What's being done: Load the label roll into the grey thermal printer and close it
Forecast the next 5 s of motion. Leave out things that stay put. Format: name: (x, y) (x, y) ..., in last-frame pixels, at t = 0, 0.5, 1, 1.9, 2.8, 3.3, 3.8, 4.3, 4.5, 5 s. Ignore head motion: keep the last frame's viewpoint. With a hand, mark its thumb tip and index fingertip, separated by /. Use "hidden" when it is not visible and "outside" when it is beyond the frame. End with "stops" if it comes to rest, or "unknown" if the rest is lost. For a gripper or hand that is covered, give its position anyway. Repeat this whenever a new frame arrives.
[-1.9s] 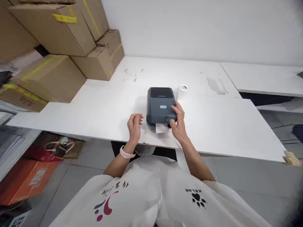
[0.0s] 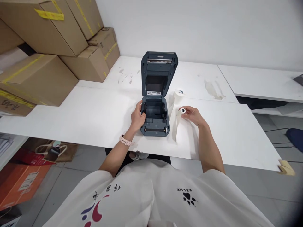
grey thermal printer with hinged lid: (155, 104) (155, 104) (155, 104) (155, 104) (155, 104) (155, 104) (155, 104) (155, 104) (156, 103) (156, 112)
large white label roll: (179, 96) (180, 96) (168, 95) (155, 110) stops
left hand: (144, 115)/(142, 100) (143, 114)/(142, 101) (143, 115)/(142, 100) (142, 115)/(143, 101) (143, 114)/(144, 102) (143, 114)/(143, 103) (145, 112)/(143, 104) (148, 123)/(142, 114) (148, 123)/(142, 113) (135, 119)/(137, 113)
right hand: (179, 116)/(179, 111) (179, 102)/(182, 92) (165, 105)/(165, 94) (148, 134)/(146, 122) (141, 135)/(145, 122) (147, 132)/(149, 121) (147, 132)/(148, 121) (174, 88)/(177, 74) (182, 51)/(172, 44) (165, 112)/(162, 105)

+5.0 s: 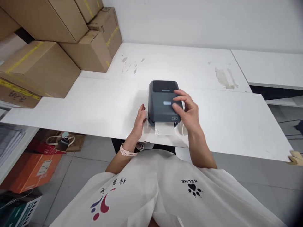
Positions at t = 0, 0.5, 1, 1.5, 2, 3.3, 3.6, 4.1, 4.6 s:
grey thermal printer with hinged lid: (164, 103) (163, 105) (163, 105) (163, 105) (164, 105) (163, 93) stops
large white label roll: (162, 100) (162, 100) (162, 100) (162, 100) (162, 100) (162, 100) (161, 100) (194, 81) (184, 84)
left hand: (143, 109)/(143, 103) (157, 114)/(152, 106) (157, 129)/(155, 135) (152, 125)/(150, 134) (149, 116)/(147, 108) (151, 105)/(149, 98) stops
right hand: (177, 101)/(173, 94) (168, 115)/(178, 100) (170, 113)/(175, 102) (166, 108)/(178, 92) (180, 109)/(179, 100) (176, 64)/(186, 41) (159, 106)/(154, 95) (188, 96)/(183, 71) (179, 88)/(182, 76)

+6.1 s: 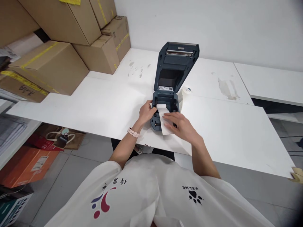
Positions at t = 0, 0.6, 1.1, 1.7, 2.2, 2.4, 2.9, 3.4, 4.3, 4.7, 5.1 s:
grey thermal printer with hinged lid: (167, 98) (167, 98) (167, 98) (167, 98) (167, 98) (167, 98) (166, 99) (167, 109) (167, 109) (167, 109) (170, 108)
left hand: (154, 109)/(153, 102) (157, 108)/(154, 102) (158, 107)/(154, 102) (159, 107)/(154, 102) (159, 107)/(154, 103) (158, 110)/(153, 107) (154, 117)/(152, 115) (146, 112)/(148, 109) (163, 133)/(161, 143) (160, 131)/(158, 142) (143, 114)/(146, 119)
right hand: (164, 124)/(161, 117) (163, 133)/(158, 122) (164, 133)/(157, 122) (166, 134)/(159, 122) (167, 134)/(159, 122) (165, 134)/(159, 122) (215, 42)/(202, 39) (184, 109)/(176, 106) (178, 117)/(171, 111) (172, 118)/(167, 117) (188, 117)/(187, 98)

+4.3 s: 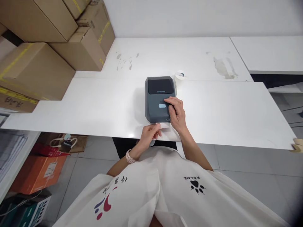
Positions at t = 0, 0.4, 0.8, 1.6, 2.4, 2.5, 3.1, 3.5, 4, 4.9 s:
grey thermal printer with hinged lid: (160, 100) (160, 99) (161, 98) (159, 88) stops
large white label roll: (180, 78) (180, 78) (180, 78) (180, 78) (180, 78) (180, 78) (181, 79) (183, 70) (157, 93) (158, 96)
small narrow label roll: (158, 99) (158, 99) (158, 99) (158, 99) (199, 99) (195, 96) (189, 95) stops
left hand: (159, 125)/(158, 135) (155, 123)/(155, 134) (136, 108)/(140, 113) (151, 101)/(146, 90) (148, 102)/(142, 88) (148, 102)/(142, 88) (147, 102)/(142, 88) (147, 102)/(142, 88) (146, 102)/(143, 88) (146, 101)/(145, 89)
right hand: (171, 106)/(163, 101) (166, 108)/(161, 108) (179, 104)/(176, 84) (155, 84)/(156, 87) (195, 104)/(192, 98) (191, 102)/(191, 96) (181, 85)/(180, 72) (180, 78)/(174, 73) (156, 103)/(153, 93) (154, 121)/(151, 111)

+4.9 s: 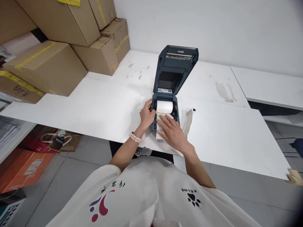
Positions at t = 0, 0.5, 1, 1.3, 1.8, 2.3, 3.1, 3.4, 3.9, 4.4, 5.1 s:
grey thermal printer with hinged lid: (166, 100) (166, 100) (166, 100) (166, 100) (166, 100) (166, 101) (166, 112) (166, 112) (165, 111) (165, 112) (170, 110)
left hand: (153, 110)/(153, 99) (153, 110)/(152, 100) (155, 109)/(153, 102) (156, 117)/(152, 109) (161, 124)/(151, 111) (161, 125)/(151, 111) (161, 119)/(154, 111) (159, 121)/(154, 112) (162, 135)/(160, 143) (145, 125)/(148, 126) (149, 116)/(153, 106)
right hand: (158, 130)/(156, 120) (158, 130)/(155, 120) (155, 135)/(155, 120) (155, 136)/(156, 120) (162, 135)/(160, 115) (210, 39)/(187, 41) (174, 121)/(176, 111) (174, 122)/(177, 112) (174, 121)/(178, 110) (169, 116)/(181, 101) (191, 116)/(187, 103)

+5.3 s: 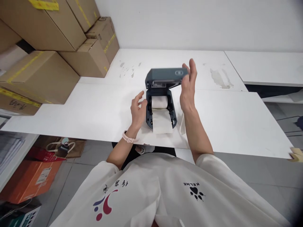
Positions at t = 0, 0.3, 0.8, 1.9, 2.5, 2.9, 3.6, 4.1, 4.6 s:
grey thermal printer with hinged lid: (161, 101) (160, 95) stops
large white label roll: (160, 102) (160, 102) (159, 102) (185, 87) stops
small narrow label roll: (189, 102) (189, 102) (189, 102) (189, 102) (189, 102) (189, 102) (157, 104) stops
left hand: (146, 100)/(145, 93) (150, 108)/(147, 102) (148, 108)/(147, 102) (148, 107)/(148, 102) (149, 108)/(148, 102) (149, 108)/(148, 102) (149, 108)/(148, 102) (151, 106)/(148, 100) (154, 105)/(149, 99)
right hand: (185, 78)/(188, 59) (175, 45)/(183, 29) (157, 109)/(152, 96) (186, 94)/(190, 83) (181, 81)/(175, 98) (195, 97)/(194, 93) (157, 106)/(154, 104) (159, 125)/(154, 119) (159, 127)/(156, 119)

